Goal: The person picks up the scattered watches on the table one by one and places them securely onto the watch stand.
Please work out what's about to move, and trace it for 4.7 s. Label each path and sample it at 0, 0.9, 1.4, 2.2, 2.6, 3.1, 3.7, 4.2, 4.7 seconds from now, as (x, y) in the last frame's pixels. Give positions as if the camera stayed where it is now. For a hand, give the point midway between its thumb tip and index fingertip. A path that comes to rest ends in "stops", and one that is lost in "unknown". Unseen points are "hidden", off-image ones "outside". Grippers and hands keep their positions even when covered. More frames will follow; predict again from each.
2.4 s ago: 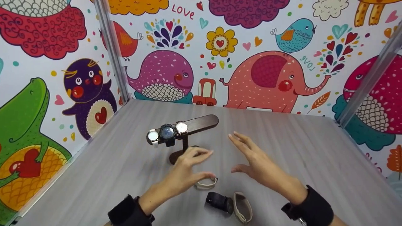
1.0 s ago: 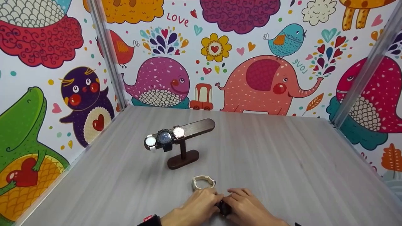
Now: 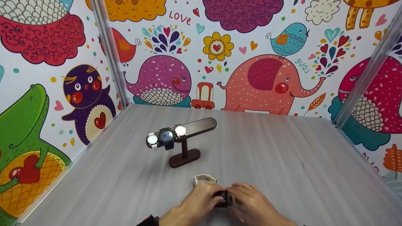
black wristwatch: (223, 199) (236, 164) (240, 159) (239, 159) (236, 162) (230, 158) (228, 146) (229, 134) (225, 126)
left hand: (226, 198) (234, 170) (237, 172) (237, 167) (238, 169) (231, 167) (198, 154) (172, 144) (162, 142)
right hand: (228, 201) (240, 172) (239, 162) (239, 162) (234, 165) (228, 162) (227, 151) (227, 138) (223, 129)

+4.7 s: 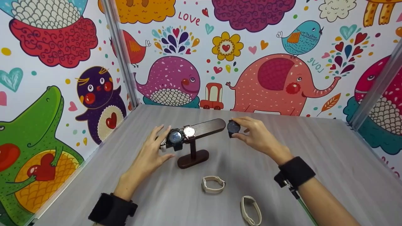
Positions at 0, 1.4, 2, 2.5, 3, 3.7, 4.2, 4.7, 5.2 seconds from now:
black wristwatch: (234, 127) (222, 123) (220, 124) (219, 124) (213, 125) (201, 129) stops
left hand: (171, 143) (169, 143) (168, 142) (168, 143) (168, 143) (169, 143) (168, 144) (185, 149) (206, 164)
right hand: (232, 131) (222, 126) (219, 126) (218, 127) (212, 129) (201, 132) (199, 133) (207, 133) (214, 148)

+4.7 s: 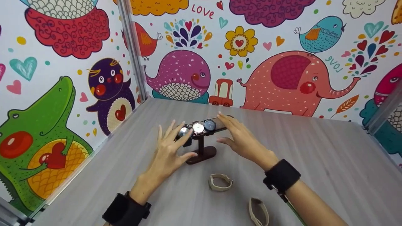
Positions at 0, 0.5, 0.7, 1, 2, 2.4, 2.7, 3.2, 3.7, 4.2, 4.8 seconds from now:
small cream wristwatch: (220, 182) (220, 182) (220, 182) (220, 182) (215, 182) (215, 183) (217, 182) (221, 168) (224, 161) (227, 159) (230, 162)
left hand: (194, 146) (215, 162) (218, 167) (219, 175) (214, 185) (215, 184) (216, 185) (217, 174) (230, 170) (231, 163) (231, 164)
right hand: (217, 131) (223, 146) (223, 153) (221, 169) (216, 187) (217, 192) (219, 189) (224, 178) (227, 170) (230, 170) (232, 167)

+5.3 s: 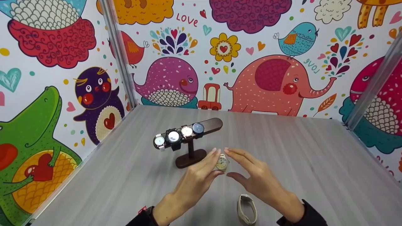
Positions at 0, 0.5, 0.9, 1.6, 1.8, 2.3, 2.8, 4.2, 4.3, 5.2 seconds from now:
small cream wristwatch: (222, 163) (226, 169) (228, 169) (232, 158) (235, 150) (231, 130) (229, 123) (221, 122) (220, 123) (215, 123)
left hand: (221, 165) (226, 170) (228, 170) (202, 156) (180, 144) (161, 143) stops
right hand: (226, 167) (226, 171) (228, 171) (232, 161) (235, 152) (231, 135) (228, 128) (218, 127) (218, 127) (212, 128)

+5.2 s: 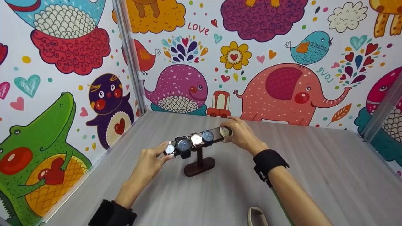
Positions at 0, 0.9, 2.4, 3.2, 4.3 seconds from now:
left hand: (170, 152) (170, 152) (225, 172) (251, 213) (246, 223)
right hand: (222, 137) (213, 140) (249, 153) (264, 200) (259, 214)

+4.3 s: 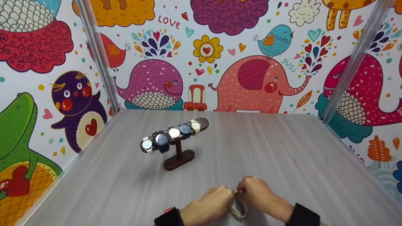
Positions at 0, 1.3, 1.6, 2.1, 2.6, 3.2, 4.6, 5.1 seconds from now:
larger cream wristwatch: (238, 205) (238, 169) (241, 167) (241, 176) (242, 171) (236, 174) (236, 176) (234, 182)
left hand: (227, 206) (240, 172) (241, 169) (239, 172) (235, 169) (235, 164) (242, 173) (241, 170)
right hand: (238, 196) (242, 172) (245, 169) (247, 173) (248, 176) (242, 180) (232, 181) (229, 187)

